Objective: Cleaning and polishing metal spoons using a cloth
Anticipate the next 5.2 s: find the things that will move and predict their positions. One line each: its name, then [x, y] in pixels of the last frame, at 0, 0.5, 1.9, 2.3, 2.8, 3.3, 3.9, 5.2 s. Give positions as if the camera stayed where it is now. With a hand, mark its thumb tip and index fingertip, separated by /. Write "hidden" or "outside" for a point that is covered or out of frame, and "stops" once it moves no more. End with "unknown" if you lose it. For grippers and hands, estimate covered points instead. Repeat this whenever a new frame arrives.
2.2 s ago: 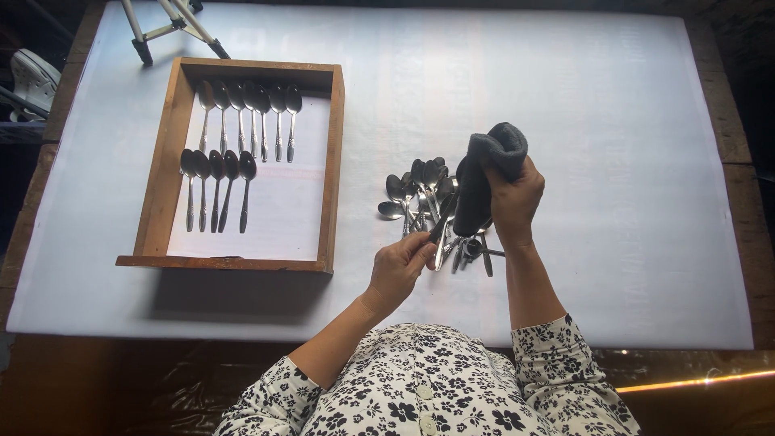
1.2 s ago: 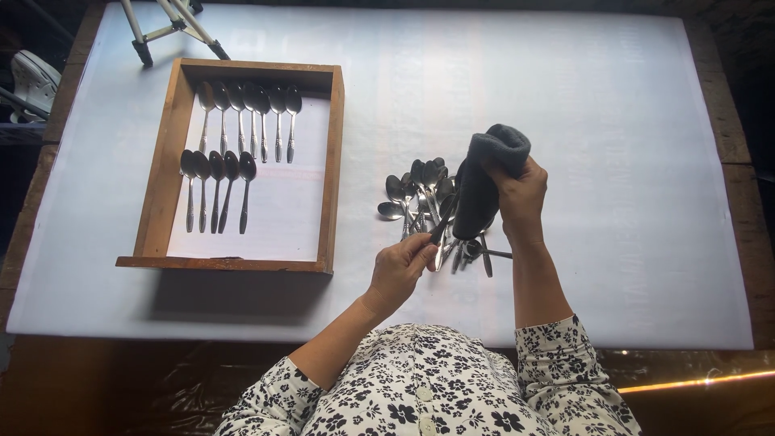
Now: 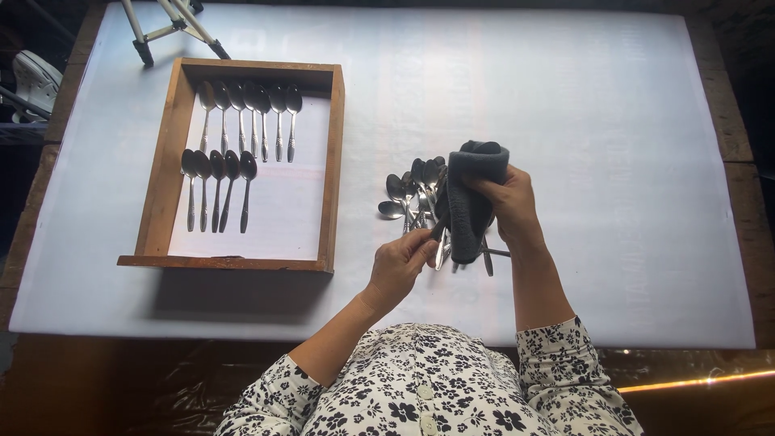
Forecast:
dark gray cloth: [471, 196] [486, 173] [472, 181] [466, 183] [466, 181] [480, 180] [487, 168] [457, 200]
metal spoon: [444, 219] [450, 215] [441, 234] [441, 225] [444, 220] [442, 232] [451, 217] [436, 234]
right hand: [466, 177]/[472, 172] [483, 156]/[490, 156] [486, 158]/[488, 161] [465, 167]/[484, 155] [472, 171]/[489, 146] [496, 158]/[495, 156] [487, 151]/[506, 142] [457, 185]/[466, 173]

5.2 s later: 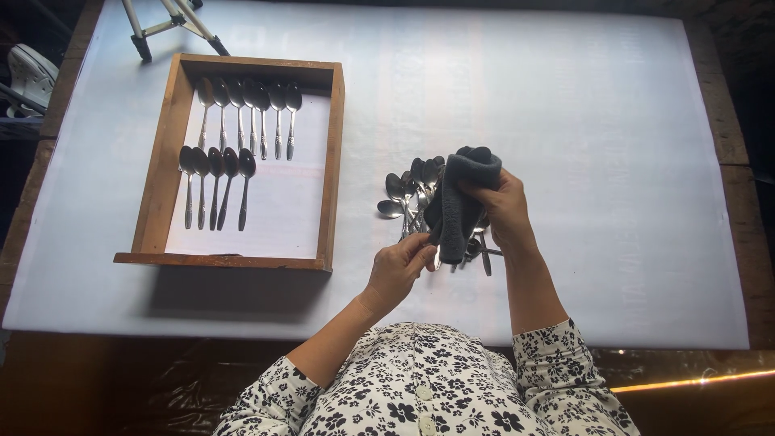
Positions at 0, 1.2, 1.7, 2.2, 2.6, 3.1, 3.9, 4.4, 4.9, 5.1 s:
dark gray cloth: [458, 200] [467, 192] [492, 167] [445, 210] [437, 221] [477, 181] [485, 174] [466, 196] [474, 185] [459, 200]
metal spoon: [436, 234] [442, 224] [453, 213] [452, 173] [447, 171] [445, 216] [451, 215] [441, 220] [444, 220] [434, 231]
left hand: [432, 246]/[435, 245] [435, 243]/[437, 241] [434, 247]/[436, 244] [430, 229]/[434, 231] [423, 223]/[428, 229] [432, 242]/[435, 245] stops
right hand: [458, 184]/[467, 172] [464, 173]/[476, 165] [496, 154]/[509, 147] [445, 197]/[449, 184] [432, 209]/[435, 196] [470, 160]/[482, 151] [481, 158]/[495, 152] [461, 175]/[470, 166] [467, 164]/[478, 159] [459, 181]/[466, 174]

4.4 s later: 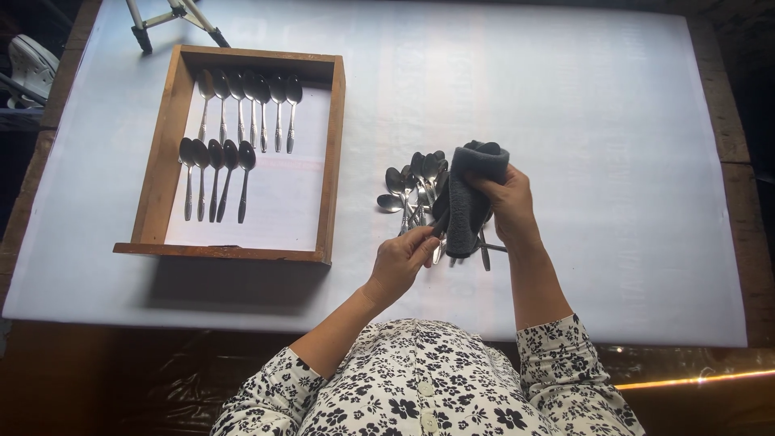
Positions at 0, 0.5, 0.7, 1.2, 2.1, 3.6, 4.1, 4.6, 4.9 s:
dark gray cloth: [469, 194] [477, 183] [462, 198] [490, 173] [480, 180] [497, 168] [471, 195] [483, 179] [469, 196]
right hand: [464, 172]/[473, 164] [470, 162]/[482, 157] [462, 179]/[468, 172] [490, 155]/[498, 155] [477, 159]/[487, 155] [503, 149]/[510, 149] [467, 178]/[475, 170] [481, 160]/[489, 157] [465, 177]/[473, 170]

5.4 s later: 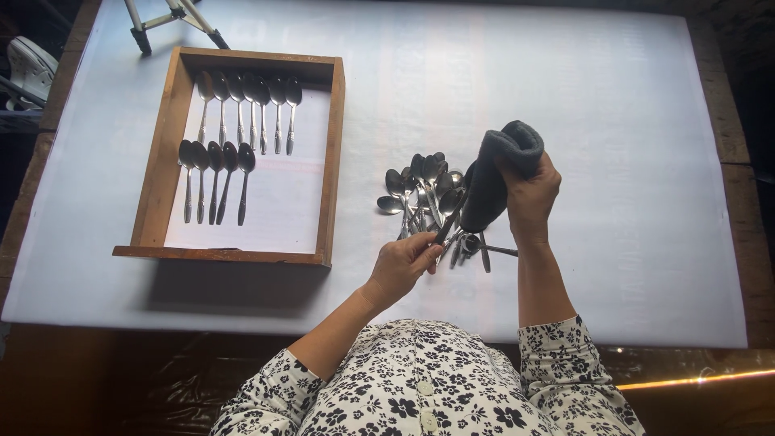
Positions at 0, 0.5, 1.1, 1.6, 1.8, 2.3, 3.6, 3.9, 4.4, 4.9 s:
dark gray cloth: [494, 170] [474, 184] [476, 183] [482, 183] [469, 183] [480, 186] [444, 202] [480, 175] [475, 174] [472, 159]
metal spoon: [454, 214] [449, 218] [451, 215] [443, 231] [442, 221] [439, 234] [457, 161] [449, 215] [443, 211] [417, 192]
left hand: [439, 246]/[442, 245] [437, 242]/[438, 242] [436, 243]/[439, 244] [440, 243]/[442, 244] [434, 237]/[437, 240] [441, 242]/[444, 244] [433, 217]/[434, 218] [438, 237]/[442, 239] [423, 244]/[423, 232] [390, 243]/[392, 239]
right hand: [498, 150]/[506, 151] [466, 176]/[490, 161] [477, 177]/[487, 156] [498, 159]/[498, 168] [472, 174]/[484, 154] [489, 159]/[494, 159] [439, 185]/[450, 174] [479, 153]/[493, 146] [479, 148]/[488, 144] [481, 142]/[497, 124]

